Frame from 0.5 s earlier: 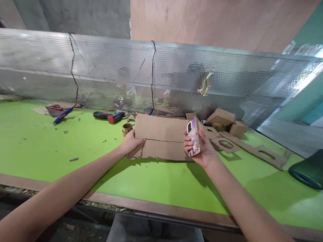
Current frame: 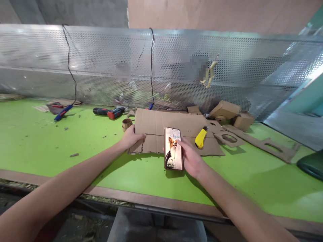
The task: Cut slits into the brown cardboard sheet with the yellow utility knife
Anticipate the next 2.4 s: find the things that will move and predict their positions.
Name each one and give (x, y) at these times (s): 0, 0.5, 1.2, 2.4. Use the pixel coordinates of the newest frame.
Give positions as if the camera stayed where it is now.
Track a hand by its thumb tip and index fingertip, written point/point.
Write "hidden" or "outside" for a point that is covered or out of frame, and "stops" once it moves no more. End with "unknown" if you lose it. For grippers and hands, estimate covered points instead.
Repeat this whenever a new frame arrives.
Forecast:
right hand: (175, 142)/(174, 136) (178, 143)/(178, 136) (174, 149)/(174, 135) (179, 144)/(177, 137)

